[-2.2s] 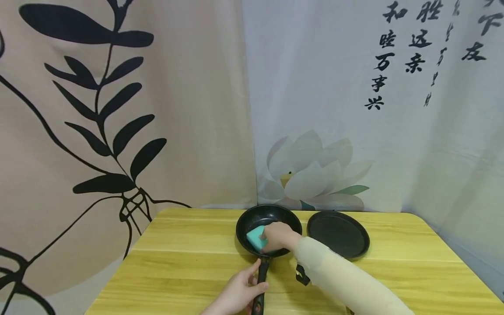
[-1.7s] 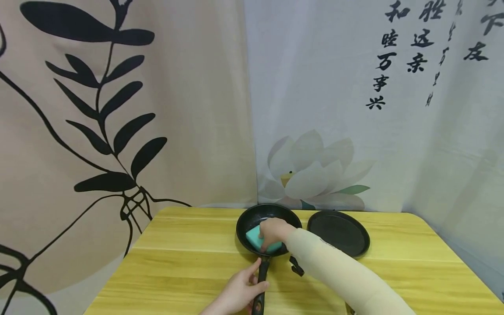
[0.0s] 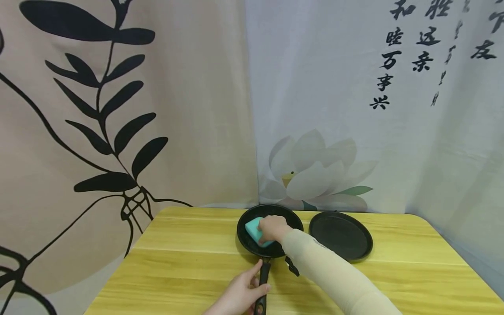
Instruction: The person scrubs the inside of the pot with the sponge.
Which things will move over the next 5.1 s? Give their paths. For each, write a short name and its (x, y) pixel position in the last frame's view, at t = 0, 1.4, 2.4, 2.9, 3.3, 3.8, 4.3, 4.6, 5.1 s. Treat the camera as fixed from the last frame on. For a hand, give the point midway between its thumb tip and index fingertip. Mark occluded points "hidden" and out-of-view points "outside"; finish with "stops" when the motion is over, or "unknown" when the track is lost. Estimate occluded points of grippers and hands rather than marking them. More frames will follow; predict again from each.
turquoise sponge: (257, 231) (264, 226) (275, 228) (273, 235) (268, 237) (262, 239) (258, 235) (258, 230) (263, 224)
right hand: (254, 238) (260, 230) (270, 232) (268, 240) (265, 244) (258, 245) (254, 240) (254, 235) (258, 229)

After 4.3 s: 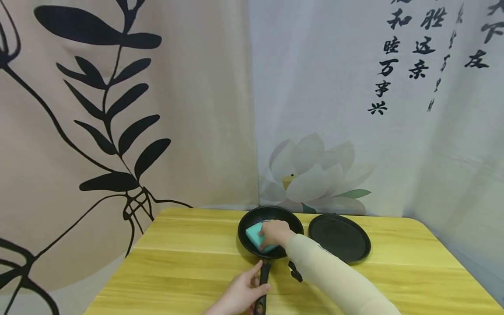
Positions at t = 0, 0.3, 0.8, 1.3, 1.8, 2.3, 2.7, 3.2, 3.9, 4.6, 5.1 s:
turquoise sponge: (258, 236) (258, 231) (263, 226) (271, 226) (272, 227) (270, 226) (271, 225) (278, 223) (316, 223) (367, 223) (396, 235)
right hand: (254, 241) (254, 236) (259, 230) (266, 230) (268, 231) (266, 230) (267, 227) (274, 226) (311, 224) (360, 224) (389, 235)

